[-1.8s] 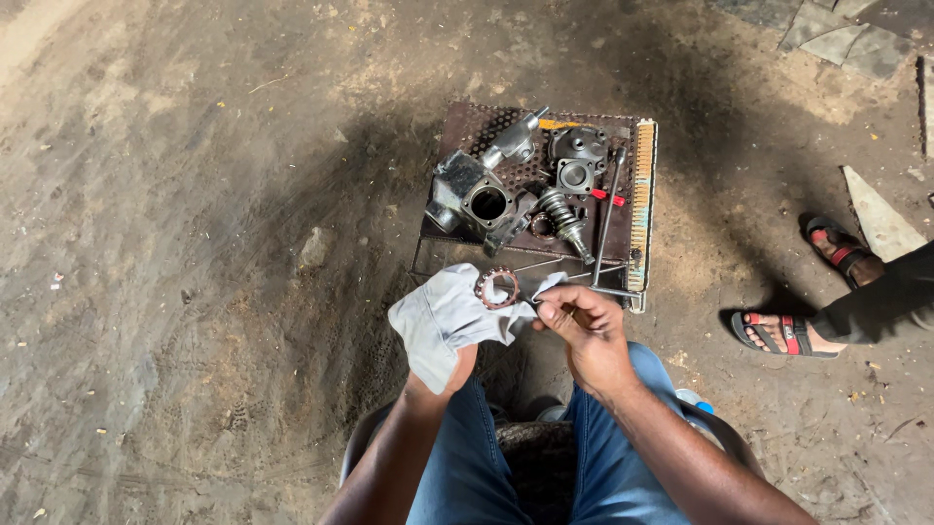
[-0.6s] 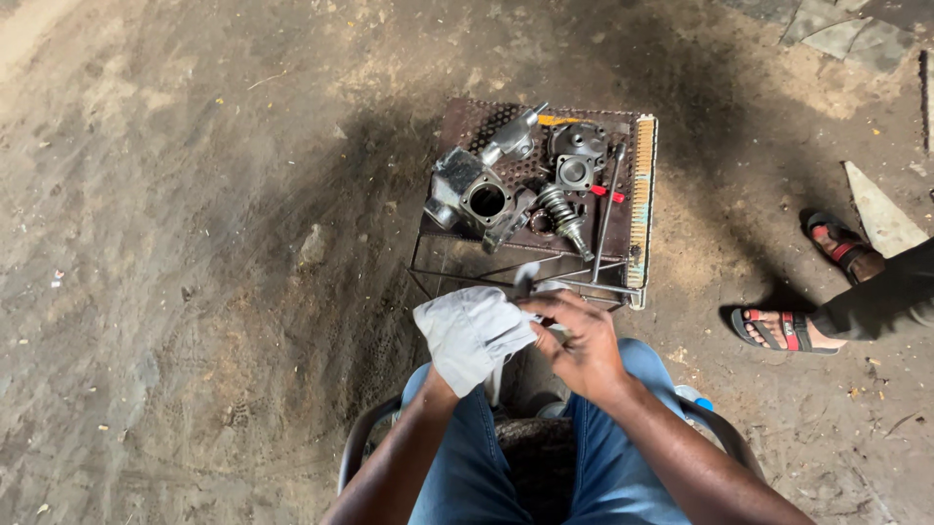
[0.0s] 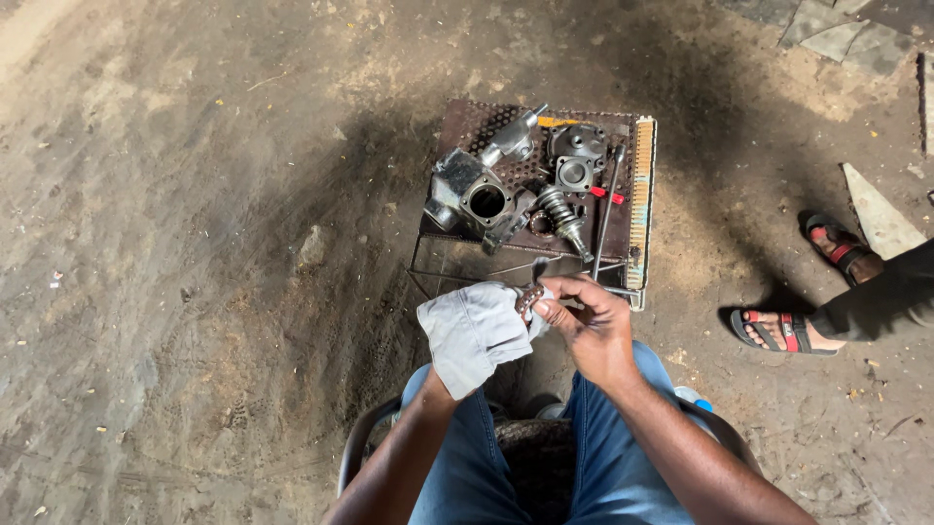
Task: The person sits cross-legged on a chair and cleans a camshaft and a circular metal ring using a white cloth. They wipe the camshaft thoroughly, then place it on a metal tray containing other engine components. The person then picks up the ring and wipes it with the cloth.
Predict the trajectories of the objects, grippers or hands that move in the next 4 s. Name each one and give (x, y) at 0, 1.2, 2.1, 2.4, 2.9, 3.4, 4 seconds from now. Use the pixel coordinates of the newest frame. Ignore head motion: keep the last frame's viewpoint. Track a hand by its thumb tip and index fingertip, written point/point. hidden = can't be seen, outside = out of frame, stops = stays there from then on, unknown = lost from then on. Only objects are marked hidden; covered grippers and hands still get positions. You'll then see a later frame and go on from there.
white cloth: (471, 332) (472, 326) (469, 334) (464, 310) (476, 304) (482, 294) (483, 311)
copper-colored ball bearing ring: (530, 300) (520, 301) (436, 323) (405, 305) (415, 295) (491, 293) (479, 339)
left hand: (523, 330)/(515, 323) (528, 316)/(504, 314) (433, 312)/(449, 293) (397, 302)/(418, 278) (407, 294)/(428, 271) (476, 308)/(473, 289) (451, 332)/(451, 288)
right hand: (536, 307)/(539, 282) (534, 312)/(529, 298) (495, 361)/(481, 368) (563, 290)/(513, 306) (582, 286)/(558, 291) (575, 330)/(542, 282) (584, 284)/(571, 272)

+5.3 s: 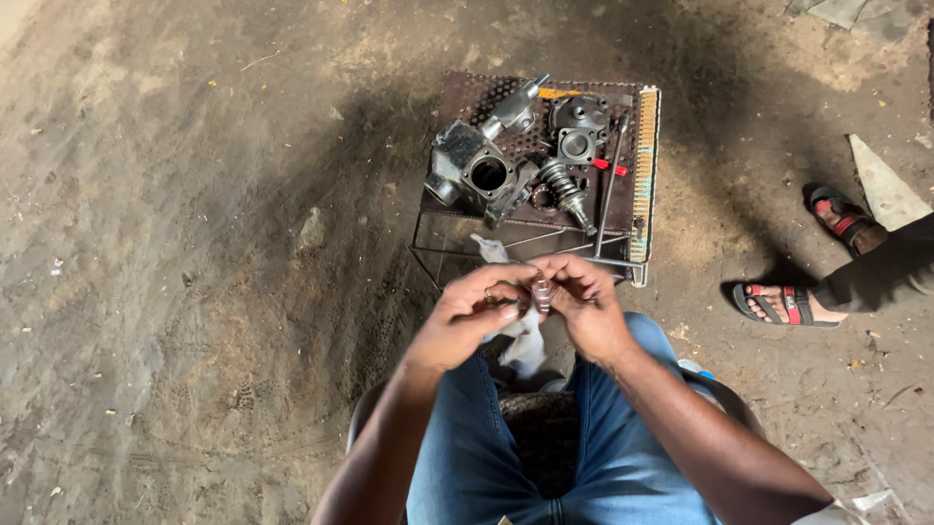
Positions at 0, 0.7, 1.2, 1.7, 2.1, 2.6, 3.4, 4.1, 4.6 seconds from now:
white cloth: (518, 332) (541, 317) (546, 305) (530, 291) (509, 315) (512, 299) (516, 319) (511, 303) (511, 298)
copper-colored ball bearing ring: (540, 295) (567, 269) (593, 252) (598, 245) (590, 257) (582, 263) (550, 272) (535, 278) (529, 274)
left hand: (515, 315)/(528, 276) (536, 314)/(519, 267) (536, 313)/(544, 306) (499, 286)/(536, 272) (484, 287)/(513, 277) (455, 253)/(504, 248) (523, 297)/(527, 277) (506, 288)/(512, 272) (510, 292)/(512, 280)
right hand: (537, 287)/(530, 267) (560, 267)/(563, 249) (583, 245)/(587, 232) (588, 240)/(595, 234) (579, 243)/(582, 238) (573, 250)/(575, 244) (561, 267)/(554, 242) (541, 282)/(541, 251) (541, 280)/(539, 264)

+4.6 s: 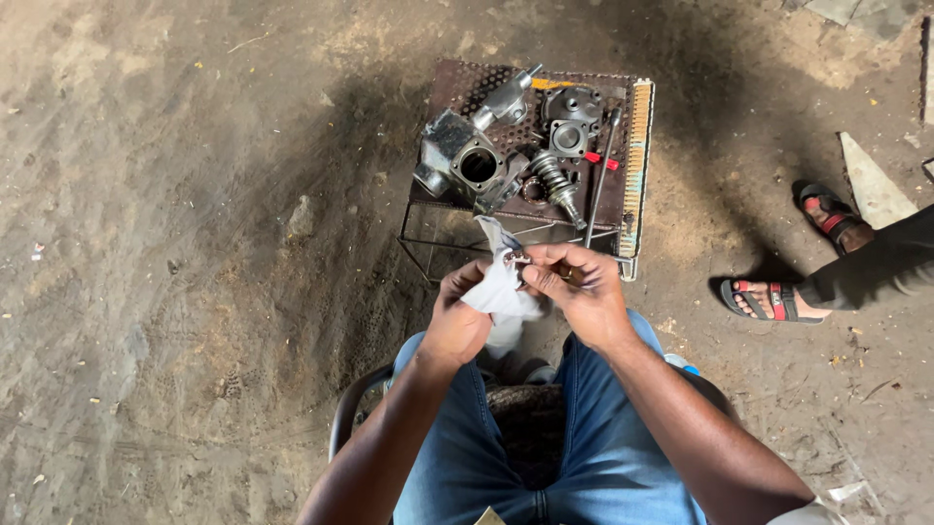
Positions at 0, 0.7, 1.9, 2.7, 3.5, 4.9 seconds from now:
white cloth: (501, 292) (505, 297) (496, 297) (492, 302) (496, 302) (535, 256)
left hand: (499, 285)/(501, 273) (501, 276)/(507, 259) (489, 271)/(491, 261) (486, 270)/(498, 257) (504, 272)/(506, 271) (527, 290)/(523, 275)

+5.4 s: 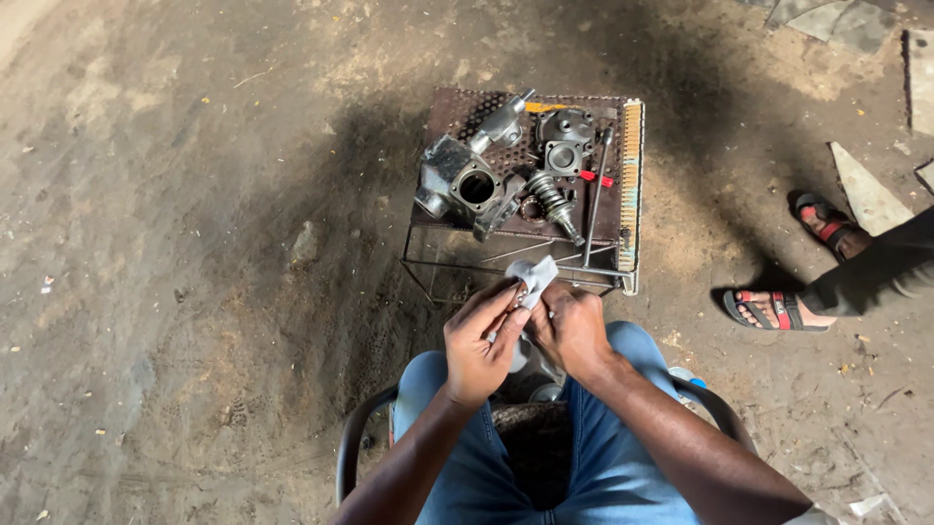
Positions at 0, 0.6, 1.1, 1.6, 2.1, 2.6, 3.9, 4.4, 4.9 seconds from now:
white cloth: (533, 284) (532, 281) (533, 271) (533, 271) (543, 275) (538, 286) (539, 304) (535, 308) (533, 312)
left hand: (523, 313)/(516, 286) (531, 322)/(521, 308) (533, 322)/(521, 309) (520, 316)/(513, 305) stops

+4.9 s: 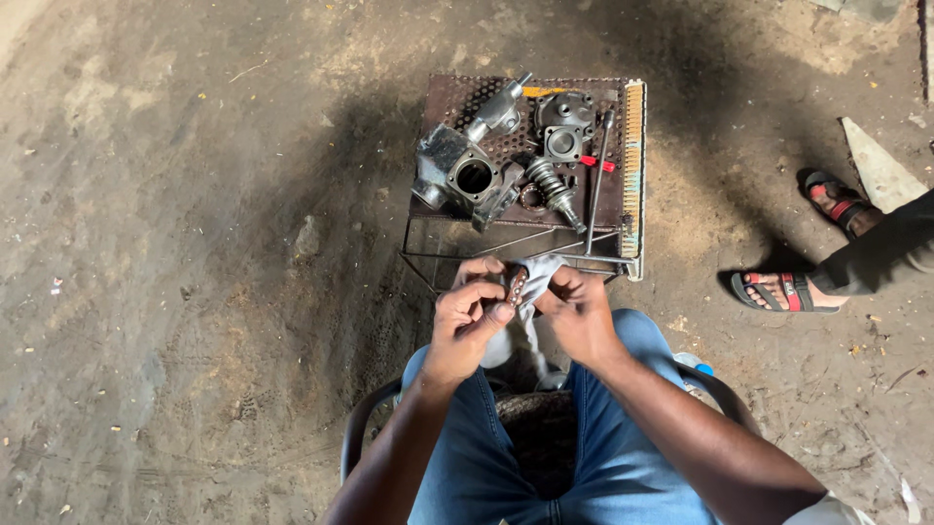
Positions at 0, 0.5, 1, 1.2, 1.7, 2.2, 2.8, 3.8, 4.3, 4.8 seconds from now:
white cloth: (531, 303) (524, 307) (525, 308) (529, 308) (530, 305) (524, 304) (540, 275) (533, 298) (522, 313) (533, 327)
copper-colored ball bearing ring: (514, 286) (509, 282) (501, 279) (500, 276) (504, 280) (494, 279) (485, 279) (514, 292) (496, 282) (509, 297)
left hand: (511, 309)/(508, 301) (502, 300)/(506, 295) (490, 285)/(488, 251) (511, 300)/(493, 249) (513, 303)/(500, 254) (503, 301)/(492, 249) (493, 303)/(484, 250) (518, 316)/(518, 269) (485, 286)/(496, 258) (503, 298)/(514, 274)
right hand: (523, 287)/(516, 281) (524, 292)/(514, 289) (525, 299)/(513, 279) (530, 296)/(516, 276) (538, 283)/(523, 276) (518, 303)/(506, 290) (560, 255)/(549, 254) (523, 287)/(532, 276) (530, 282)/(521, 272) (515, 293)/(522, 284)

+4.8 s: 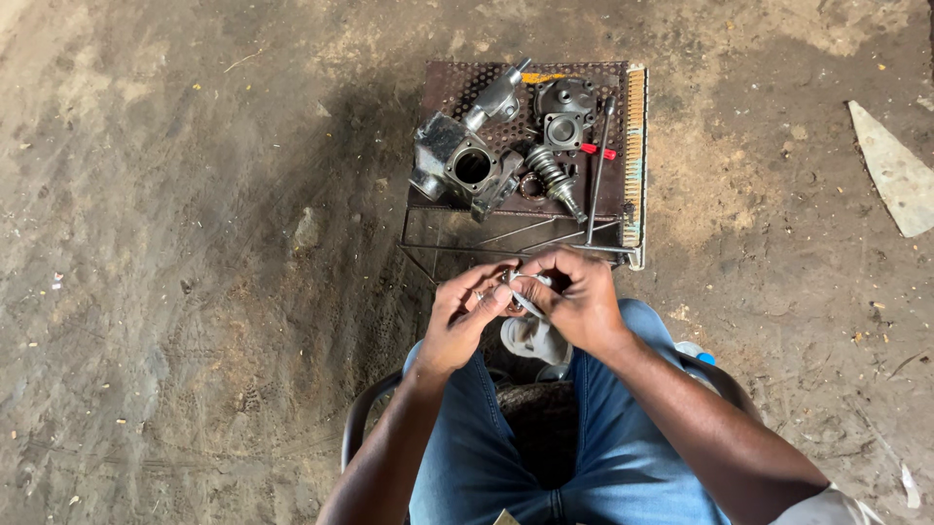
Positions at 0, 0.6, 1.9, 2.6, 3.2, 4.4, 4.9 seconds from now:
white cloth: (536, 321) (535, 319) (534, 324) (536, 323) (536, 325) (496, 315) (511, 297)
copper-colored ball bearing ring: (511, 290) (518, 297) (509, 278) (518, 284) (499, 280) (555, 267) (574, 270)
left hand: (504, 291)/(516, 267) (515, 300)/(522, 276) (517, 298)/(500, 249) (524, 311)/(511, 252) (513, 311)/(495, 250) (487, 281)/(471, 236) (468, 271)/(482, 250)
right hand: (517, 286)/(524, 277) (521, 288)/(532, 279) (529, 276)/(531, 266) (535, 280)/(536, 275) (537, 282)/(539, 275) (556, 255)/(550, 242) (572, 262)/(563, 238)

